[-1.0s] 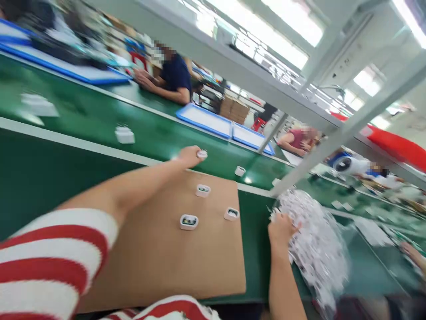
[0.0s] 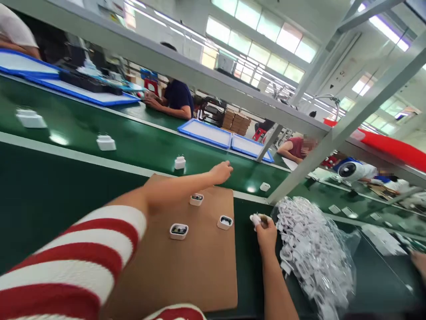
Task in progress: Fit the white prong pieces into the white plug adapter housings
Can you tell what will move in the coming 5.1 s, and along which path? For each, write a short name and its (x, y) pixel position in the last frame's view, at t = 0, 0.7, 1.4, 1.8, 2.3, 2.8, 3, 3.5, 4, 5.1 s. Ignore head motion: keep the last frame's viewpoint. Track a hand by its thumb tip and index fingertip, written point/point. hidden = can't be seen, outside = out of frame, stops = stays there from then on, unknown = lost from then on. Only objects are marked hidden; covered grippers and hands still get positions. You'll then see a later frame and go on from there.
white adapter housing: (227, 202) (214, 240) (209, 243) (207, 241) (203, 241) (202, 241) (209, 245) (203, 171) (157, 166) (157, 166)
white prong piece: (256, 220) (237, 237) (203, 239) (204, 237) (202, 236) (203, 238) (208, 243) (205, 168) (157, 161) (157, 161)
white adapter housing: (265, 187) (265, 187) (265, 187) (265, 187) (265, 187) (265, 187) (265, 187) (265, 187) (265, 187) (212, 242)
white prong piece: hidden hidden hidden hidden hidden hidden hidden hidden (255, 218) (215, 242)
left hand: (230, 176)/(230, 173) (226, 253)/(218, 239) (220, 249)/(220, 247) (218, 248)/(218, 250) (217, 249)/(214, 252) (218, 248)/(214, 250) (219, 249)/(221, 246) (210, 171)/(206, 169) (219, 173)/(215, 164) (219, 250)/(219, 246)
right hand: (253, 215)/(257, 216) (243, 228)/(247, 224) (225, 243)/(218, 239) (224, 243)/(218, 240) (222, 242)/(217, 240) (222, 243)/(219, 238) (226, 239)/(229, 225) (273, 232)/(270, 223) (256, 222)/(255, 215) (225, 245)/(222, 238)

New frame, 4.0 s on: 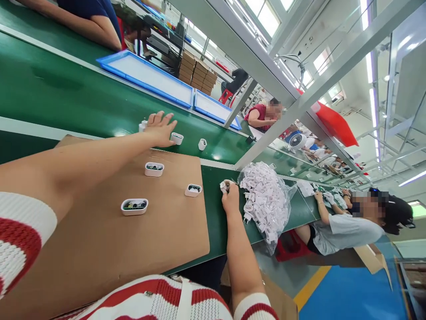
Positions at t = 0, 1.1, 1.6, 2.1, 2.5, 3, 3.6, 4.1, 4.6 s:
white adapter housing: (176, 139) (177, 214) (169, 215) (170, 202) (129, 116) (84, 116) stops
white prong piece: (224, 186) (184, 215) (180, 212) (173, 197) (131, 110) (113, 109) (81, 106) stops
white adapter housing: (202, 144) (202, 144) (202, 144) (202, 144) (202, 144) (202, 144) (149, 126) (182, 217) (173, 217)
white prong piece: hidden hidden hidden hidden hidden hidden (220, 192) (190, 219) (166, 217)
left hand: (181, 139)/(174, 128) (188, 219)/(187, 215) (186, 217)/(184, 219) (182, 199)/(182, 188) (146, 110)/(125, 122) (149, 125)/(128, 107) (161, 130)/(154, 118) (185, 221)/(192, 207) (186, 220)/(182, 221)
right hand: (224, 188)/(223, 183) (194, 214)/(191, 208) (196, 214)/(190, 217) (238, 191)/(243, 187) (253, 188)/(264, 186) (236, 194)/(241, 189) (218, 193)/(223, 181) (198, 225)/(204, 211) (192, 214)/(186, 209)

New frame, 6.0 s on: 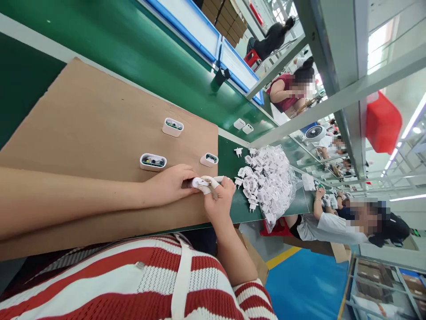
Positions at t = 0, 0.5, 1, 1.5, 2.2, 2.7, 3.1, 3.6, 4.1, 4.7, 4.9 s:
white adapter housing: (194, 183) (216, 105) outside stops
white prong piece: (202, 184) (227, 97) (176, 53) hidden hidden hidden hidden hidden hidden hidden hidden
white adapter housing: (239, 124) (239, 124) (239, 124) (238, 114) (213, 187) (197, 179) (197, 181) (211, 123) outside stops
white prong piece: hidden hidden (245, 161) (242, 163) (246, 173) (206, 179) (205, 179) (209, 116) outside stops
white adapter housing: (248, 129) (248, 129) (248, 129) (248, 129) (248, 129) (248, 129) (248, 129) (248, 129) (248, 129) (207, 101) (200, 170)
left hand: (202, 188)/(200, 188) (203, 111)/(195, 99) (200, 87)/(179, 57) (229, 125)/(227, 117) (203, 187)/(208, 179) (205, 184)/(201, 183) (206, 184)/(200, 185) (208, 128)/(205, 120) (178, 88)/(164, 42) (209, 106)/(207, 100) (206, 167)/(201, 171)
right hand: (206, 186)/(202, 178) (241, 184)/(240, 177) (229, 164)/(236, 159) (227, 165)/(228, 155) (235, 165)/(229, 166) (211, 181)/(204, 174) (210, 181)/(207, 183) (236, 166)/(232, 159) (234, 155)/(234, 149) (232, 159)/(237, 148) (232, 160)/(235, 152)

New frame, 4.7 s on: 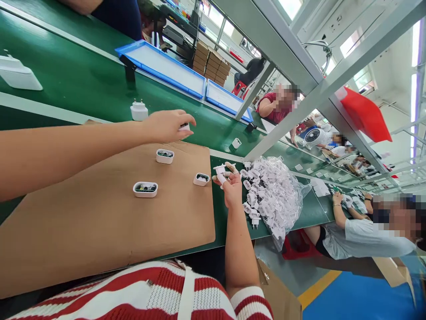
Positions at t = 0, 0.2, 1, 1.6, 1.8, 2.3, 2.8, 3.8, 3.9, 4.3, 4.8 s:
white adapter housing: (184, 128) (180, 190) (187, 204) (181, 204) (180, 203) (181, 203) (192, 205) (135, 101) (134, 103) (115, 98) (115, 98)
white prong piece: (220, 172) (217, 176) (187, 200) (182, 200) (183, 201) (188, 200) (195, 202) (134, 95) (133, 97) (113, 87) (113, 87)
white adapter housing: (236, 143) (236, 143) (236, 143) (236, 143) (236, 143) (236, 143) (236, 143) (236, 143) (236, 143) (219, 151) (197, 161)
left hand: (191, 132)/(191, 127) (192, 185)/(189, 190) (198, 208)/(205, 195) (197, 208)/(198, 206) (197, 207)/(197, 206) (197, 207)/(194, 209) (197, 206)/(202, 198) (154, 110)/(148, 107) (151, 111)/(145, 106) (182, 121)/(174, 114) (199, 167)/(208, 153)
right hand: (219, 174)/(226, 163) (218, 175)/(223, 167) (209, 200)/(206, 195) (205, 201)/(196, 195) (206, 203)/(196, 200) (209, 205)/(202, 205) (203, 204)/(201, 202) (231, 173)/(230, 166) (233, 174)/(230, 166) (227, 169)/(227, 166) (222, 168)/(223, 163)

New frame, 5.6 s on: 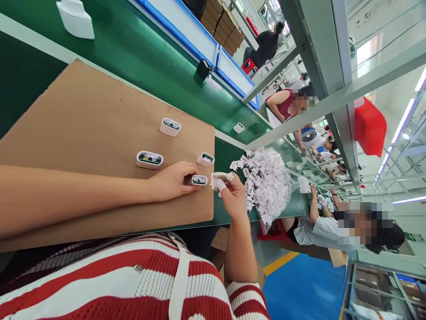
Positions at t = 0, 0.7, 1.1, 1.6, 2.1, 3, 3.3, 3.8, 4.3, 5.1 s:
white adapter housing: (198, 180) (186, 178) (185, 177) (208, 181) (179, 87) hidden hidden hidden hidden hidden
white prong piece: (217, 182) (186, 173) (186, 172) (212, 179) (182, 83) hidden hidden hidden hidden hidden
white adapter housing: (239, 128) (239, 128) (239, 128) (239, 128) (239, 128) (216, 131) (196, 185) (200, 185) (191, 182) (195, 123)
white prong piece: hidden hidden hidden (236, 168) (237, 162) (241, 166) (233, 168) (218, 180) (197, 182) (197, 119)
left hand: (201, 186)/(199, 181) (200, 186)/(193, 187) (200, 186)/(194, 187) (206, 181)/(208, 177) (186, 94)/(171, 89) (215, 130)/(218, 127) (196, 184)/(195, 185) (201, 193)/(199, 186) (203, 191)/(197, 190) (198, 131)/(191, 124)
right hand: (216, 180)/(213, 175) (211, 182)/(201, 181) (211, 183)/(203, 186) (230, 166)/(235, 154) (232, 168)/(232, 165) (229, 162)/(233, 158) (224, 165)/(226, 159) (215, 186)/(215, 176) (211, 190)/(206, 195) (230, 182)/(234, 175)

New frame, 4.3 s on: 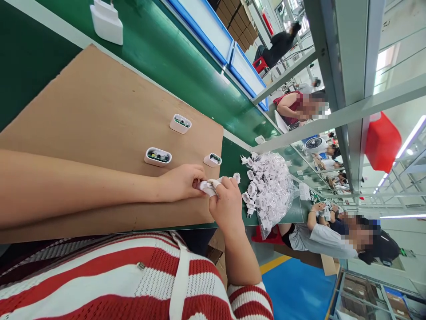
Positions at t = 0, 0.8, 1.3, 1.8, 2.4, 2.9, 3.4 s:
white adapter housing: (200, 185) (212, 125) (170, 59) stops
white prong piece: (208, 187) (215, 121) (171, 46) (171, 46) (171, 46) (171, 46) hidden
white adapter housing: (180, 124) (180, 124) (180, 124) (190, 152) (201, 186) (196, 185) (197, 184)
white prong piece: hidden hidden (236, 178) (227, 178) (211, 186) (203, 187) (205, 186)
left hand: (209, 193)/(202, 191) (211, 132)/(203, 124) (177, 80)/(164, 51) unknown
right hand: (216, 192)/(211, 197) (235, 184)/(238, 177) (240, 178)/(236, 175) (230, 176)/(234, 167) (213, 189)/(216, 181) (204, 189)/(201, 177) (212, 192)/(202, 187)

